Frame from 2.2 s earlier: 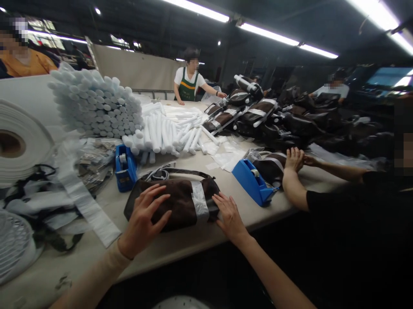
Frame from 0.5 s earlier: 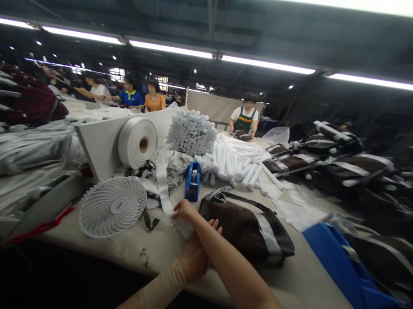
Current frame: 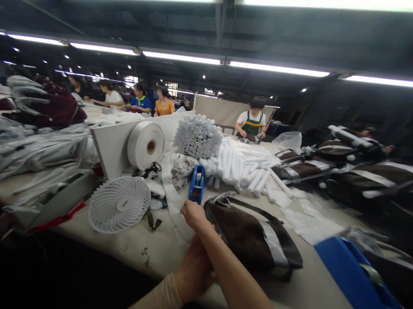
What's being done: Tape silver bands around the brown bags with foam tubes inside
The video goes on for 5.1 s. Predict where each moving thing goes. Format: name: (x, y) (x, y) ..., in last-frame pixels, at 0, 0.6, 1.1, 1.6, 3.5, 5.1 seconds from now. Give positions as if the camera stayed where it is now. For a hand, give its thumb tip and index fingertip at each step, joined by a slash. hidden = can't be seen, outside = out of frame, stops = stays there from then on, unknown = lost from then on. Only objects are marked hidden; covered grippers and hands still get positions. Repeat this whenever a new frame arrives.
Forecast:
brown bag: (250, 236) (250, 236) (250, 236) (250, 236) (267, 264) hidden
silver band strip: (176, 213) (185, 222) (208, 261) outside hidden hidden
left hand: (213, 270)/(221, 238) (179, 196)/(184, 200) (189, 176)/(191, 175) outside/(240, 267) (223, 244)/(222, 242) unknown
right hand: (183, 211)/(183, 207) (188, 243)/(191, 254) unknown

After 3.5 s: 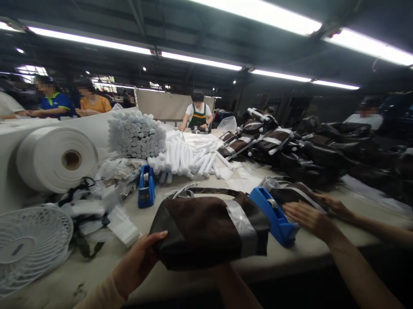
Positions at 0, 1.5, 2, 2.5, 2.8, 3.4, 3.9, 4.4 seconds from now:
brown bag: (208, 230) hidden hidden (180, 240) (188, 241) (194, 233) stops
silver band strip: hidden hidden hidden (177, 202) (179, 205) (178, 228) (179, 243) (181, 235)

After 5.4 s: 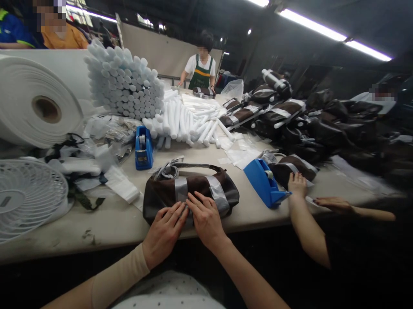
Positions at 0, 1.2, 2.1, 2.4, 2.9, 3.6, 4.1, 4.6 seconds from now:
left hand: (182, 221)/(190, 208) (180, 218)/(189, 205) (180, 218)/(188, 205) (177, 219)/(185, 205) stops
right hand: (193, 209)/(184, 200) (194, 202)/(186, 195) (193, 207)/(185, 199) (191, 210)/(184, 201) (190, 209)/(183, 200) (149, 145)/(151, 149) (142, 153)/(141, 150) (147, 143)/(144, 140)

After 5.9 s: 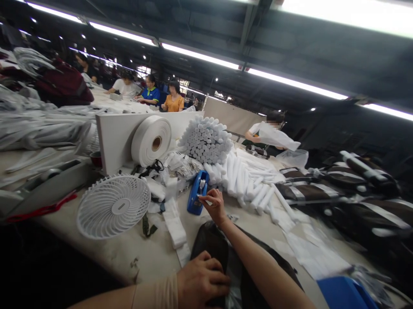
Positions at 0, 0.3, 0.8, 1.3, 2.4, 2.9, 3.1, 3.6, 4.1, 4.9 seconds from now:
piece of clear tape: (199, 197) (197, 202) (214, 215) (230, 283) (228, 297) (227, 298) (227, 299) (228, 300) (227, 297) (229, 308)
right hand: (200, 197)/(199, 197) (197, 201)/(196, 203) (213, 210)/(211, 212) (238, 282)/(228, 281) (228, 293)/(227, 288) (225, 298)/(227, 290) (226, 299)/(227, 290) (228, 303)/(230, 284) (227, 296)/(233, 282) outside/(229, 291)

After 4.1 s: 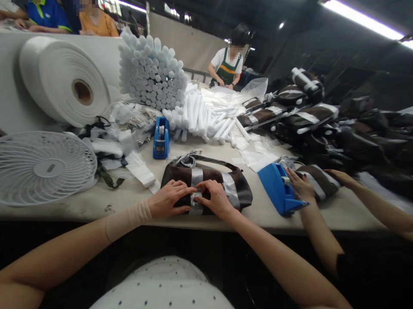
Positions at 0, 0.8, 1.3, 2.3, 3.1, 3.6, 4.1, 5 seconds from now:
left hand: (190, 207)/(196, 192) (191, 208)/(197, 199) (191, 208)/(197, 199) (190, 206)/(198, 198) (189, 206)/(198, 192) (209, 230)/(212, 193) (174, 191)/(164, 171) (171, 196)/(162, 179)
right hand: (195, 198)/(198, 189) (194, 211)/(193, 194) (191, 236)/(192, 207) (208, 239)/(207, 231) (263, 210)/(263, 216) (276, 216)/(278, 220) (230, 206)/(230, 192) (240, 200)/(248, 187)

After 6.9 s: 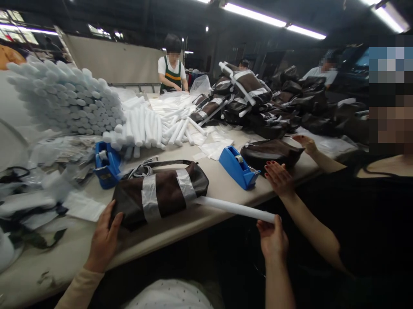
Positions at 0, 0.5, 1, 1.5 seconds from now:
silver band strip: (150, 197) (145, 196) (138, 195) (133, 192)
white foam tube: (236, 209) (205, 196) (175, 211) (172, 207)
left hand: (120, 213)/(116, 200) (120, 214)/(116, 200) (121, 213)/(117, 200) (150, 186)/(145, 168)
right hand: (277, 214)/(269, 215) (228, 186)/(227, 188) (208, 184)/(213, 178) (171, 166)/(178, 152)

